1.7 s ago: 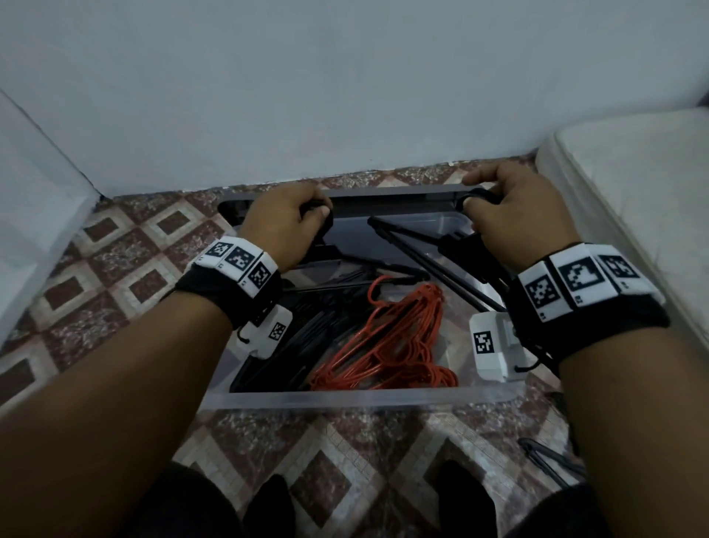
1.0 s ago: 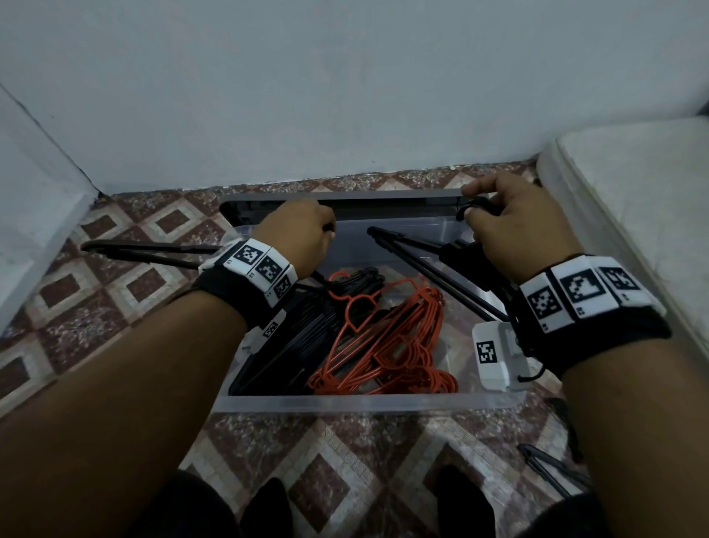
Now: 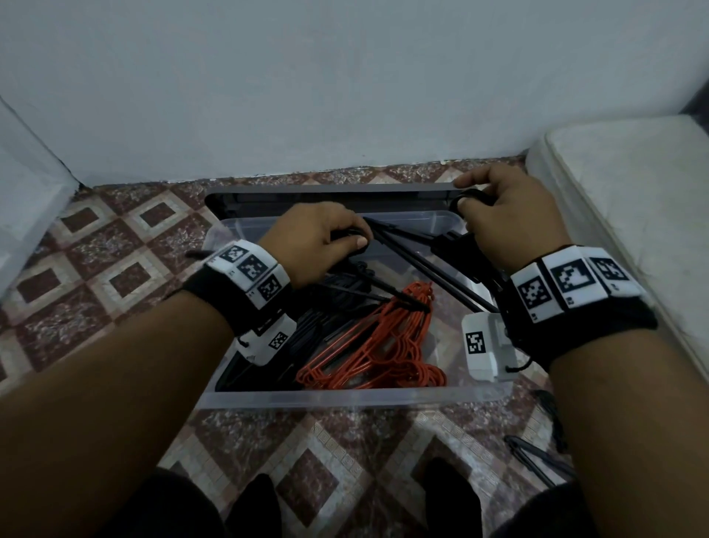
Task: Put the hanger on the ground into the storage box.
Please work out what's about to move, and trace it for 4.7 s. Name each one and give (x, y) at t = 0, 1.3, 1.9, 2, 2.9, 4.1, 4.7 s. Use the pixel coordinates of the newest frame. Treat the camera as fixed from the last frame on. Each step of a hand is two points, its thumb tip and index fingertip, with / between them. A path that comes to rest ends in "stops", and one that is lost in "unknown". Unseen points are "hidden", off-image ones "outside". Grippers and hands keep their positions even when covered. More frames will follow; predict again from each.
bunch of black hangers: (465, 257) (430, 277) (412, 257) (420, 253) (463, 255) (455, 263) (448, 257)
black plastic hanger: (332, 277) (369, 284) hidden hidden hidden hidden hidden
bunch of red hangers: (374, 342) (374, 342) (397, 349) (399, 348) (397, 343) (372, 347) (372, 347)
left hand: (363, 237)/(371, 237) (408, 240)/(418, 231) (401, 323)/(378, 319) (403, 309)/(387, 319) (399, 324)/(382, 331) (301, 297)/(288, 295) (322, 300)/(313, 294)
right hand: (465, 198)/(456, 185) (406, 240)/(394, 205) (429, 210)/(418, 181) (441, 204)/(435, 175) (477, 191)/(476, 169) (449, 207)/(453, 193) (446, 197)/(450, 187)

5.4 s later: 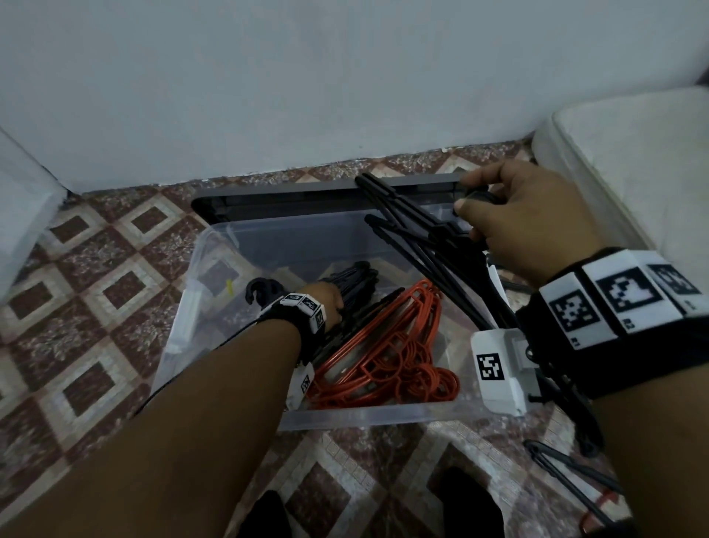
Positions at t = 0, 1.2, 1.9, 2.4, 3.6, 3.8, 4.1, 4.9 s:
bunch of black hangers: (465, 264) (446, 274) (439, 311) (405, 323) (460, 293) (458, 289) (455, 294) (455, 277)
black plastic hanger: (349, 316) (297, 310) (349, 342) (361, 344) hidden hidden hidden hidden
black plastic hanger: hidden hidden hidden hidden hidden hidden (364, 319) (307, 305)
left hand: (337, 314)/(337, 306) (301, 247)/(309, 240) (368, 276)/(375, 270) (384, 258)/(374, 238) (352, 331)/(334, 328) (356, 334)/(333, 338) (353, 340)/(343, 334) (305, 260)/(293, 257)
right hand: (456, 197)/(460, 184) (448, 224)/(438, 200) (420, 249)/(399, 235) (384, 274)/(368, 230) (448, 234)/(441, 201) (447, 234)/(439, 201) (444, 238)/(436, 205) (460, 231)/(445, 198)

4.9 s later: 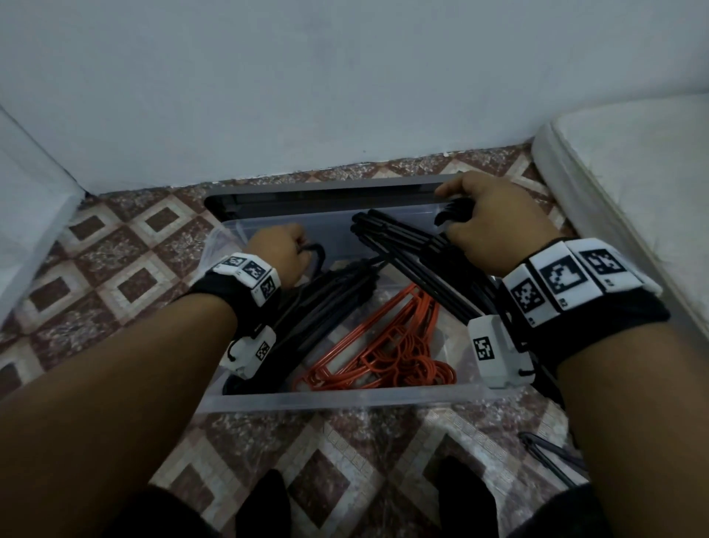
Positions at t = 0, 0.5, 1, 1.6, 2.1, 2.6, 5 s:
bunch of black hangers: (445, 266) (451, 265) (391, 301) (400, 275) (377, 219) (390, 207) (307, 297)
black plastic hanger: (310, 294) (322, 293) (366, 304) hidden hidden hidden hidden
left hand: (309, 252)/(299, 249) (331, 235)/(342, 231) (380, 251)/(375, 243) (344, 274)/(348, 246) (315, 225)/(311, 224) (297, 223)/(283, 231) (258, 280)/(244, 287)
right hand: (450, 223)/(437, 193) (447, 227)/(441, 192) (395, 262)/(371, 225) (424, 216)/(391, 180) (449, 231)/(454, 226) (463, 222)/(475, 218) (387, 254)/(400, 262)

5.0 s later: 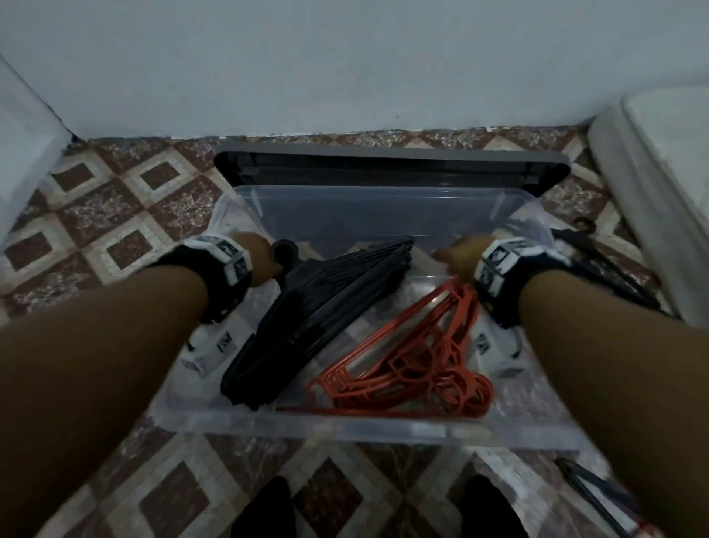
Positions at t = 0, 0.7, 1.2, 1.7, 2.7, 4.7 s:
bunch of red hangers: (408, 355) (408, 355) (426, 349) (425, 339) (400, 345) (500, 229)
left hand: (275, 264)/(257, 270) (286, 279)/(270, 259) (385, 349)/(377, 330) (374, 344)/(365, 344) (371, 324)/(363, 309) (439, 260)/(451, 248)
right hand: (437, 246)/(448, 255) (489, 310)/(499, 255) (486, 288)/(491, 272) (485, 289)/(489, 278) (450, 300)/(427, 289) (509, 139)/(495, 131)

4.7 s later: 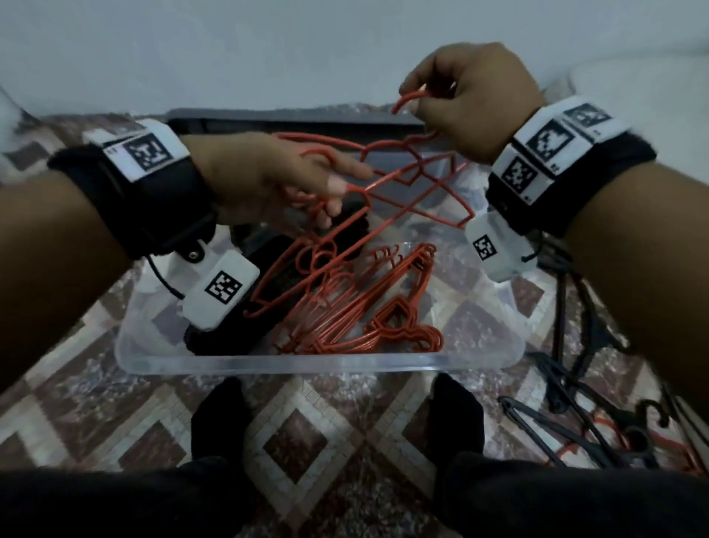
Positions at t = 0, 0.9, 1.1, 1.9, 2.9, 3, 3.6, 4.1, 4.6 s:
bunch of red hangers: (404, 172) (429, 192) (433, 189) (386, 265) (445, 231) (448, 222) (430, 211) (420, 232) (455, 231)
red plastic hanger: (321, 244) (298, 244) (308, 229) (325, 262) hidden hidden hidden hidden hidden
red plastic hanger: hidden hidden hidden hidden (336, 284) (328, 280) (362, 245) (385, 253) hidden
left hand: (352, 198)/(369, 193) (302, 167)/(301, 177) (306, 150)/(311, 161) (361, 176)/(365, 146) (329, 252)/(324, 258) (332, 240)/(321, 244) (378, 163)/(380, 160) (390, 143)/(378, 146) (320, 249)/(319, 243)
right hand: (415, 96)/(405, 89) (458, 115)/(443, 103) (456, 113)/(443, 99) (360, 169)/(348, 162) (459, 161)/(436, 155) (462, 152)/(437, 144) (423, 154)/(406, 130) (406, 174)/(387, 139) (465, 171)/(440, 145)

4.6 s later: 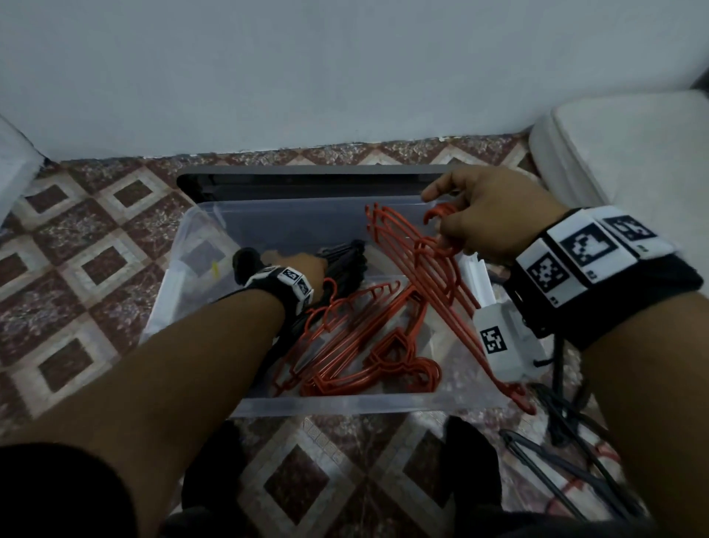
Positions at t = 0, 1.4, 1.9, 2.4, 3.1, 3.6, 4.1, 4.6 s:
bunch of red hangers: (438, 283) (409, 284) (391, 289) (374, 303) (382, 310) (413, 276) (413, 284) (457, 286)
red plastic hanger: (332, 322) (370, 286) (378, 294) hidden hidden hidden hidden hidden
left hand: (318, 288)/(317, 282) (371, 238)/(372, 229) (379, 244)/(373, 220) (360, 237)/(361, 234) (353, 225)/(355, 226) (345, 266)/(333, 247) (332, 275)/(328, 241) (300, 290)/(288, 284)
right hand: (446, 227)/(422, 204) (393, 217)/(382, 211) (376, 247)/(363, 214) (367, 251)/(348, 205) (358, 212)/(345, 196) (413, 174)/(394, 168) (411, 213)/(404, 195) (447, 224)/(438, 214)

